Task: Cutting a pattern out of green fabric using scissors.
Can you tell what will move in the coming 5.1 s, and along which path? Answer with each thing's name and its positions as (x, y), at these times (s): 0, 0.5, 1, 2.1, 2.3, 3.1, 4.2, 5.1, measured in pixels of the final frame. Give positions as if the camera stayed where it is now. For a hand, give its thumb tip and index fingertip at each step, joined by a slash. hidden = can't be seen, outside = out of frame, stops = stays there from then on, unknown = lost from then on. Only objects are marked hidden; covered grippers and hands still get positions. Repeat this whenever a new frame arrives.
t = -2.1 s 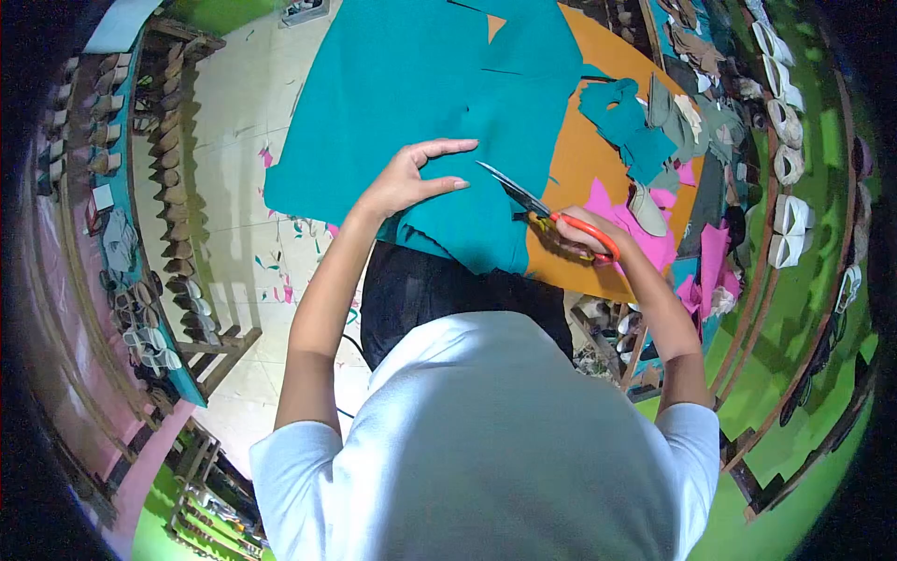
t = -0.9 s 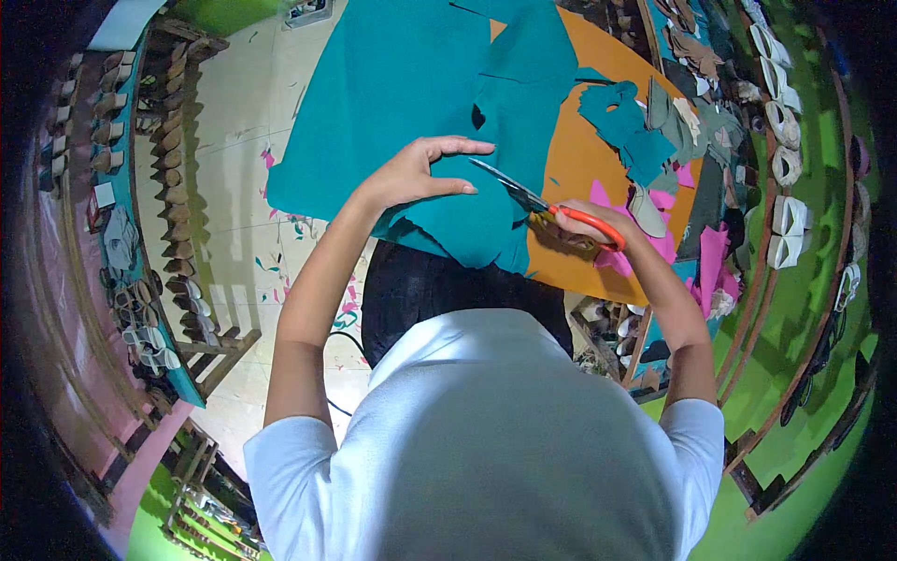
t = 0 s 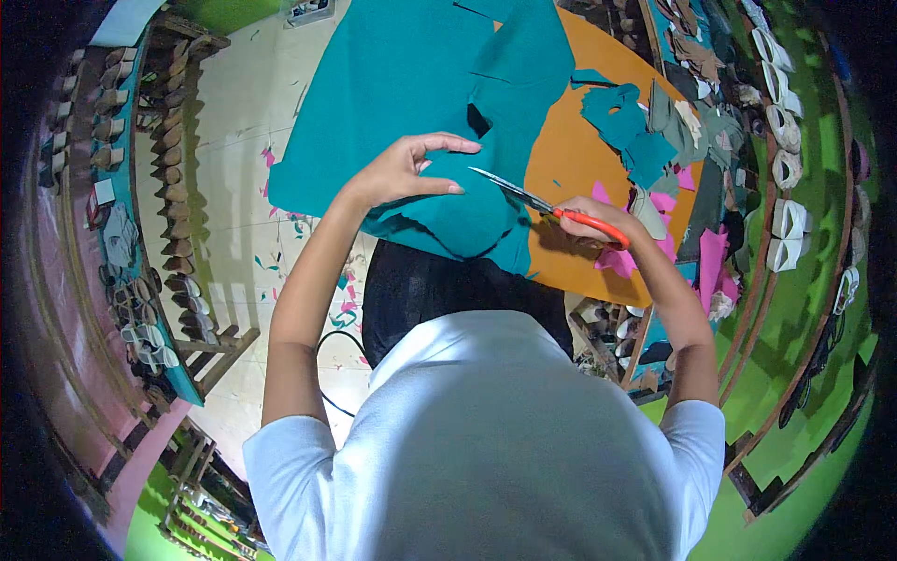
rounded teal fabric piece: hidden hidden hidden hidden hidden (464, 204) (459, 173) (466, 203)
left hand: (459, 195)/(477, 151) (460, 196)/(486, 154) (456, 203)/(492, 155) (461, 210)/(505, 164) (462, 212)/(505, 166) (454, 178)/(461, 148) (439, 162)/(373, 131) (462, 181)/(444, 143)
right hand: (558, 226)/(574, 229) (556, 219)/(567, 226) (555, 225)/(577, 233) (554, 230)/(579, 235) (556, 233)/(581, 236) (558, 219)/(580, 233) (548, 216)/(565, 235) (550, 224)/(545, 236)

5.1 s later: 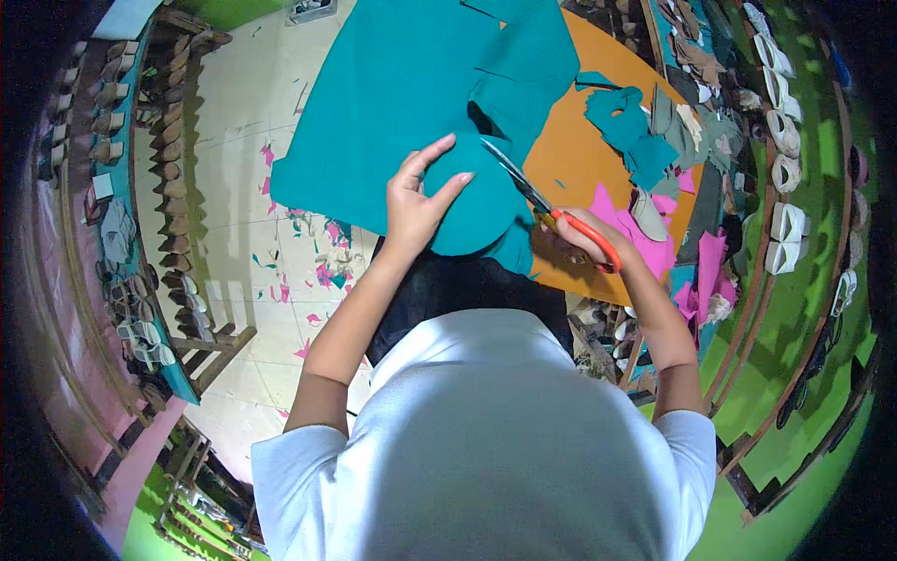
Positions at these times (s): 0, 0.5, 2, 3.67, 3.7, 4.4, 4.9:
orange and yellow handled scissors: (552, 212) (547, 210) (540, 209) (534, 209) (534, 210) (531, 209) (528, 202)
right hand: (557, 223)/(550, 236) (549, 220)/(544, 235) (537, 219)/(550, 235) (525, 223)/(544, 237) (526, 224)/(544, 238) (525, 222)/(542, 238) (530, 211)/(530, 230)

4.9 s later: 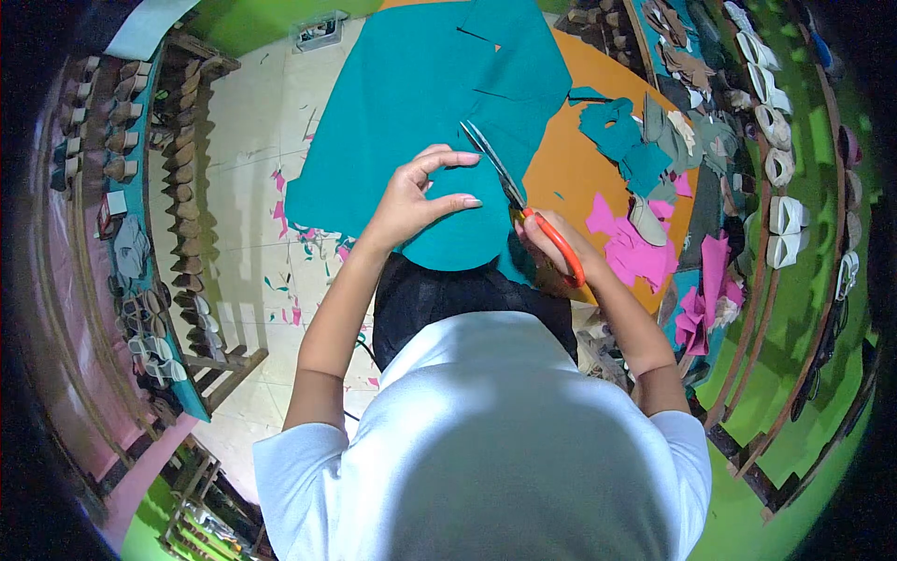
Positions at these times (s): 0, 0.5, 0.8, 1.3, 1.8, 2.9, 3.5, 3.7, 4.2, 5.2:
orange and yellow handled scissors: (526, 212) (539, 179) (525, 165) (560, 160) (577, 167) (575, 235) (571, 216) (587, 203) (568, 240) (569, 220)
large teal fabric sheet: (423, 119) (433, 111) (452, 111) stops
rounded teal fabric piece: (460, 219) (462, 229) (458, 224) (483, 215) (512, 171) (517, 45) (541, 67) (553, 77) (548, 62) (551, 82)
left hand: (475, 208)/(474, 165) (481, 226)/(495, 161) (483, 231)/(504, 135) (480, 195)/(469, 178) (500, 173)/(490, 155) (513, 101)/(497, 28) (525, 127)/(510, 45) (525, 126)/(514, 50) (538, 109)/(506, 38) (564, 151)/(538, 69)
right hand: (526, 219)/(530, 239) (520, 199)/(518, 199) (498, 198)/(503, 182) (521, 179)/(530, 167) (534, 175)/(543, 173) (574, 250)/(552, 263) (576, 225)/(548, 246) (590, 210)/(554, 227) (576, 263)/(547, 263) (574, 235)/(544, 238)

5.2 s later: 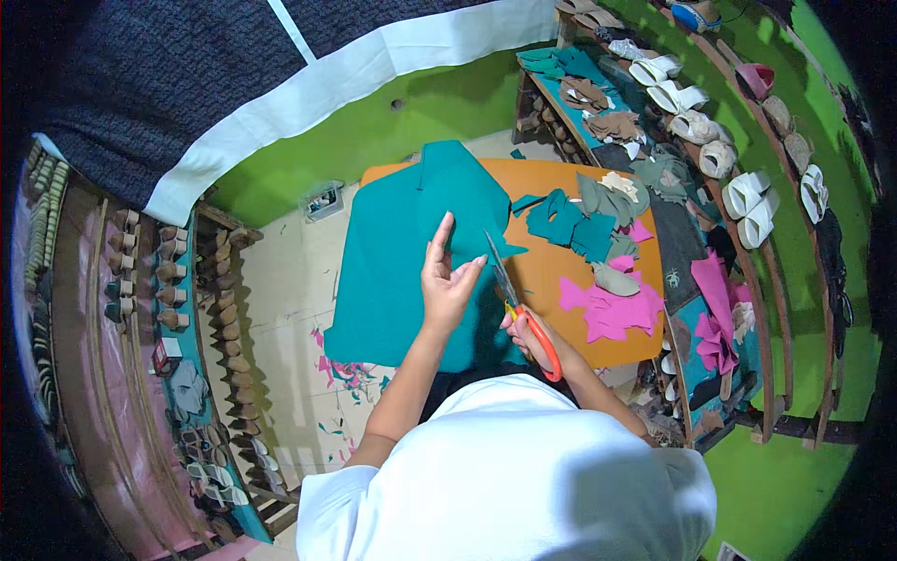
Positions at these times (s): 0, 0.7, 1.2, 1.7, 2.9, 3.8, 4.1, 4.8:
rounded teal fabric piece: (460, 222) (461, 220) (464, 221) (469, 221) (483, 228) (497, 226) stops
left hand: (484, 262)/(449, 217) (489, 262)/(451, 216) (490, 264)/(454, 215) (492, 263)/(462, 214) (490, 263)/(471, 223) (497, 268)/(483, 226) stops
right hand: (519, 315)/(508, 326) (516, 320)/(515, 330) stops

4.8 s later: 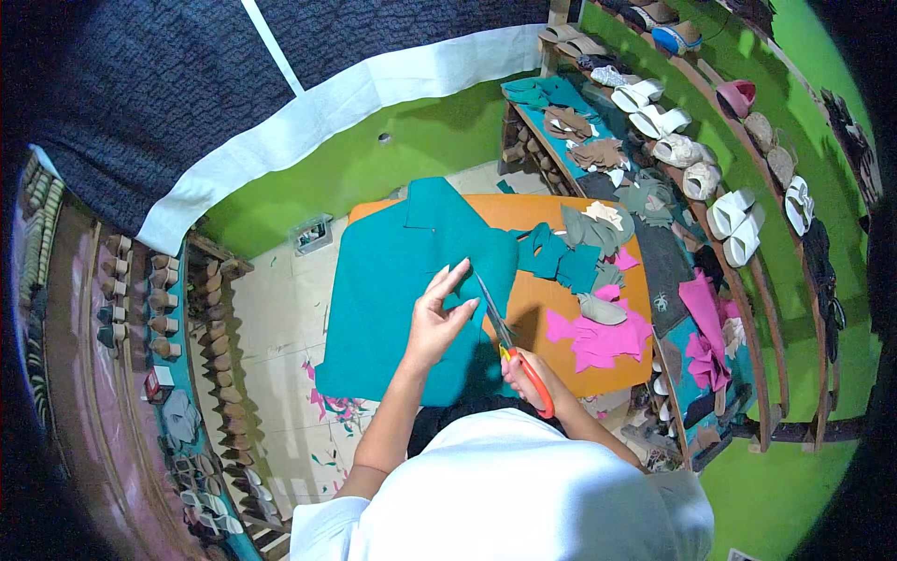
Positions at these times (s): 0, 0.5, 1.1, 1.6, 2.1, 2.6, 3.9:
rounded teal fabric piece: (485, 272) (489, 272) (487, 278) (495, 276) (497, 279) (501, 280) (498, 287)
left hand: (475, 305)/(464, 264) (480, 312)/(467, 264) (475, 309)/(466, 266) (474, 302)/(465, 274) (476, 303)/(469, 270) (478, 305)/(472, 270) (488, 313)/(477, 279)

